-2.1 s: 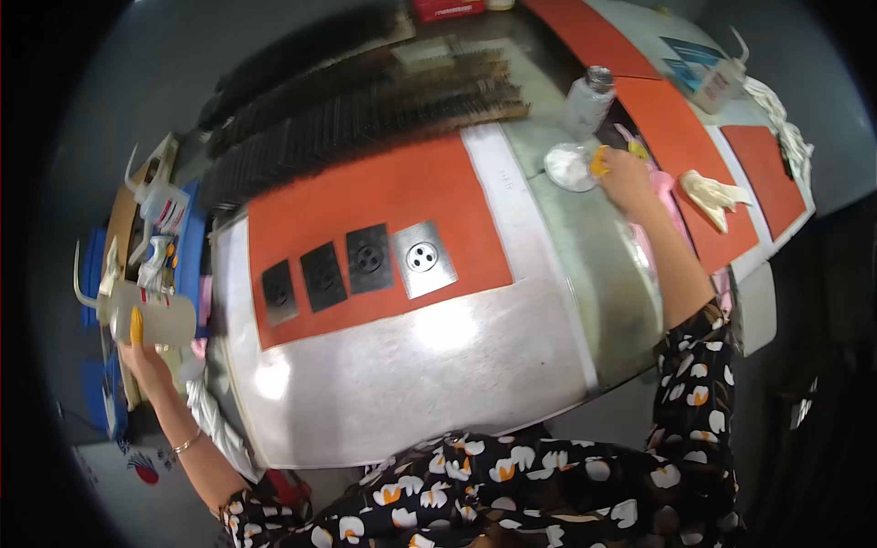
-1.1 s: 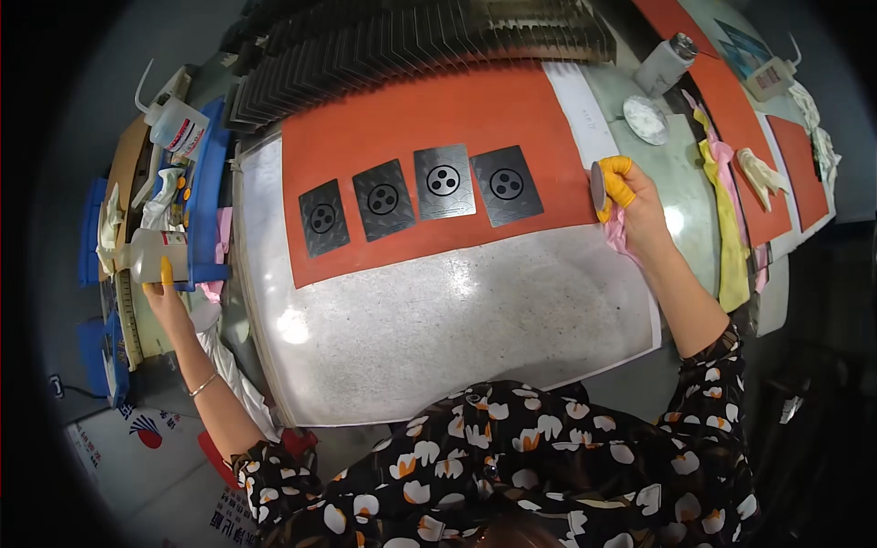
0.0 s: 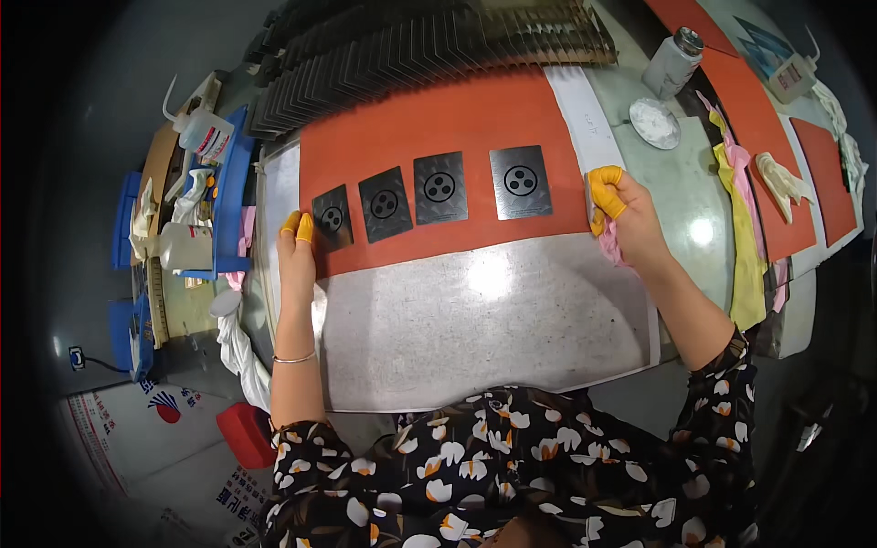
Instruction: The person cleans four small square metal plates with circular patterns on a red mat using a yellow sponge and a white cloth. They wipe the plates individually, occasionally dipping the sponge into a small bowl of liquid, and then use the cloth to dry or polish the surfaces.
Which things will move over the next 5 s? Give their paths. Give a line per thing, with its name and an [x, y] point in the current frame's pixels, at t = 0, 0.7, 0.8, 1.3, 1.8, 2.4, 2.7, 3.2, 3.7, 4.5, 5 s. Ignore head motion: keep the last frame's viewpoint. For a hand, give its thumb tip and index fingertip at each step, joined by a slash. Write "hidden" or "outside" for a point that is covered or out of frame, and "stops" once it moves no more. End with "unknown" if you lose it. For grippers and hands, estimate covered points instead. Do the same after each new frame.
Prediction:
pink cloth with round pad: [603, 219] [564, 240] [560, 238] [544, 245] [521, 246] [545, 227] [554, 202] [518, 179] [505, 185] [551, 188] [531, 193]
left hand: [304, 219]/[296, 211] [459, 321]/[452, 276] [487, 328]/[480, 281] [503, 321]/[491, 277] [499, 316]/[490, 275] [496, 322]/[489, 280] [503, 324]/[491, 277] [503, 322]/[494, 275] stops
right hand: [592, 185]/[585, 186] [555, 252]/[571, 239] [547, 253]/[564, 236] [530, 253]/[535, 249] [501, 249]/[513, 245] [533, 237]/[536, 231] [533, 212]/[541, 208] [510, 185]/[518, 182] [502, 191]/[501, 188] [543, 191]/[552, 186] [525, 203]/[526, 198]

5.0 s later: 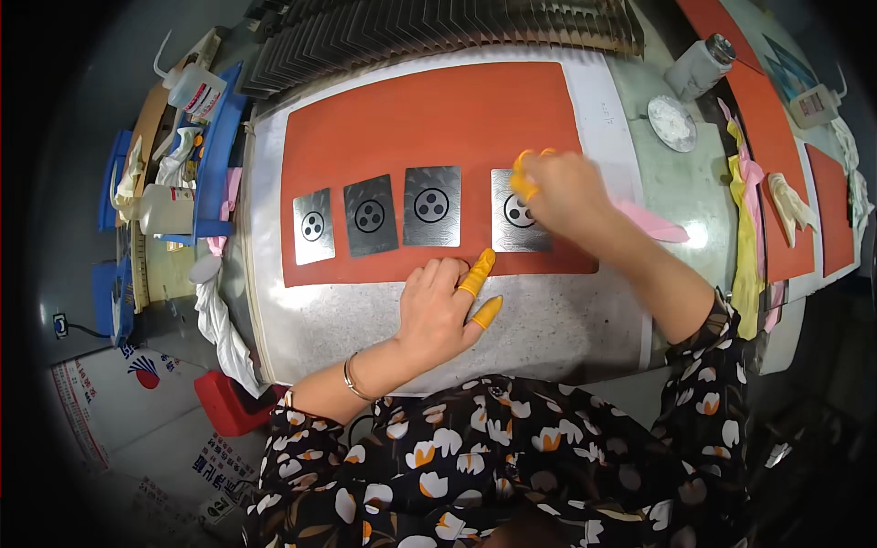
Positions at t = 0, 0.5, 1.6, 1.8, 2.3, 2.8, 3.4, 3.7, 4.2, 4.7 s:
pink cloth with round pad: [534, 178] [536, 180] [520, 168] [517, 166] [538, 170] [633, 213] [635, 295] [742, 178] [740, 57] [742, 132]
left hand: [490, 304]/[485, 261] [489, 303]/[484, 262] [484, 303]/[481, 264] [484, 300]/[481, 261] [487, 304]/[484, 267] [484, 319]/[487, 272] [273, 314]/[267, 290] [281, 304]/[275, 282] [291, 298]/[287, 278] [292, 291]/[288, 272]
right hand: [526, 187]/[528, 182] [532, 192]/[531, 183] [525, 178]/[530, 178] [517, 175]/[511, 174] [530, 176]/[533, 176] [609, 213]/[612, 206] [618, 273]/[621, 271] [736, 177]/[735, 178] [729, 51]/[732, 48] [739, 128]/[745, 132]

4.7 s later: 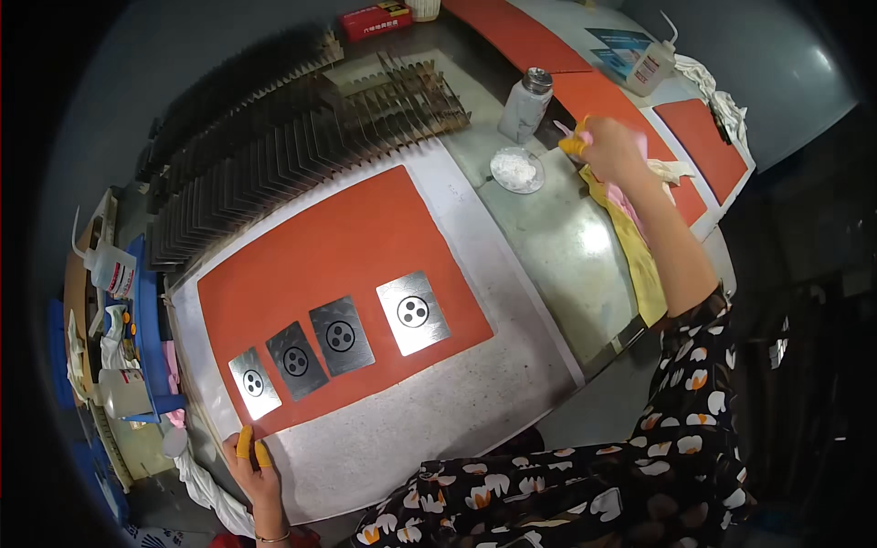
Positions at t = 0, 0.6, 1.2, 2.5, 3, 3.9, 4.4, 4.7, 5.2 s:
pink cloth with round pad: [581, 141] [554, 158] [479, 317] [394, 288] [394, 316] [356, 351] [397, 337] [360, 332] [372, 305]
metal plate with circular pattern: [412, 312] [412, 312] [412, 312] [412, 312] [402, 321] stops
right hand: [577, 140]/[584, 139] [548, 158]/[550, 151] [470, 324]/[476, 313] [392, 291]/[390, 285] [389, 321]/[392, 314] [351, 355]/[351, 351] [392, 338]/[395, 333] [356, 335]/[359, 330] [360, 310]/[361, 303]

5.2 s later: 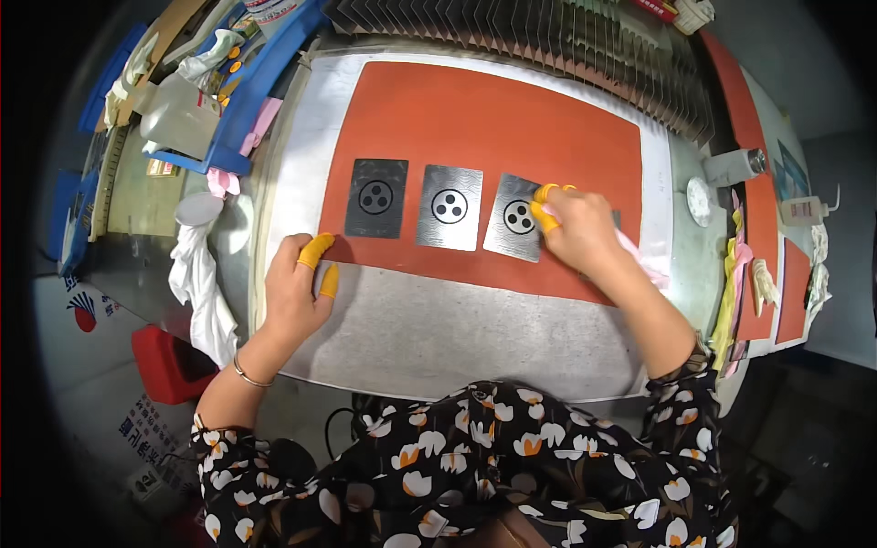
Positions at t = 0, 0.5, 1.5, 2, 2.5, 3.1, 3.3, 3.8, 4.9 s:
pink cloth with round pad: [551, 211] [544, 190] [553, 194] [559, 221] [557, 207] [519, 202] [568, 211] [544, 172] [749, 254]
right hand: [536, 207]/[540, 201] [533, 189]/[538, 185] [547, 207]/[552, 207] [551, 222]/[553, 216] [550, 208]/[551, 204] [514, 200]/[519, 199] [566, 215]/[571, 211] [537, 175]/[538, 171] [732, 247]/[728, 247]

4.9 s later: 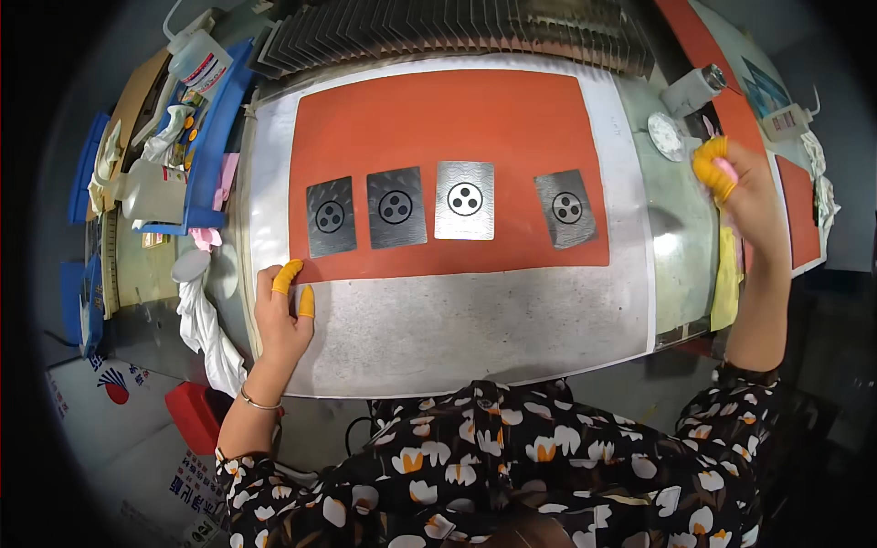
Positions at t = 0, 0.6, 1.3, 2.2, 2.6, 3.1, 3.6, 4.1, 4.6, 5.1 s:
pink cloth with round pad: [721, 171] [719, 74] [690, 155] [552, 222] [441, 225] [436, 223] [425, 229] [417, 230] [406, 237] [461, 220]
left hand: [303, 291]/[297, 264] [294, 296]/[289, 273] [442, 248]/[443, 153] [453, 249]/[447, 153] [284, 239]/[274, 209] [298, 231]/[296, 209] stops
right hand: [699, 168]/[695, 170] [715, 74]/[714, 70] [688, 148]/[688, 149] [535, 231]/[543, 215] [438, 228]/[445, 220] [429, 225]/[427, 220] [412, 233]/[408, 228] [411, 230]/[413, 226] [409, 237]/[410, 235] [454, 221]/[456, 215]

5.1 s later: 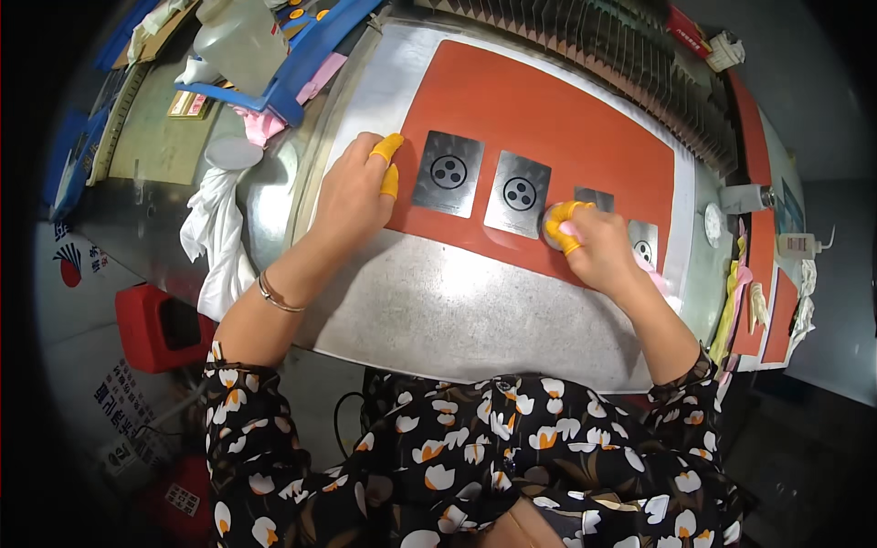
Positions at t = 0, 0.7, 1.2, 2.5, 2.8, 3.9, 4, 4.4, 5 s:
pink cloth with round pad: [562, 229] [531, 213] [516, 208] [507, 203] [505, 212] [518, 211] [503, 205] [509, 201] [511, 186]
right hand: [556, 227]/[558, 223] [520, 208]/[522, 206] [514, 204]/[514, 202] [503, 201]/[504, 201] [502, 211]/[503, 209] [509, 210]/[516, 208] [500, 207]/[508, 205] [502, 199]/[509, 198] [505, 188]/[505, 185]

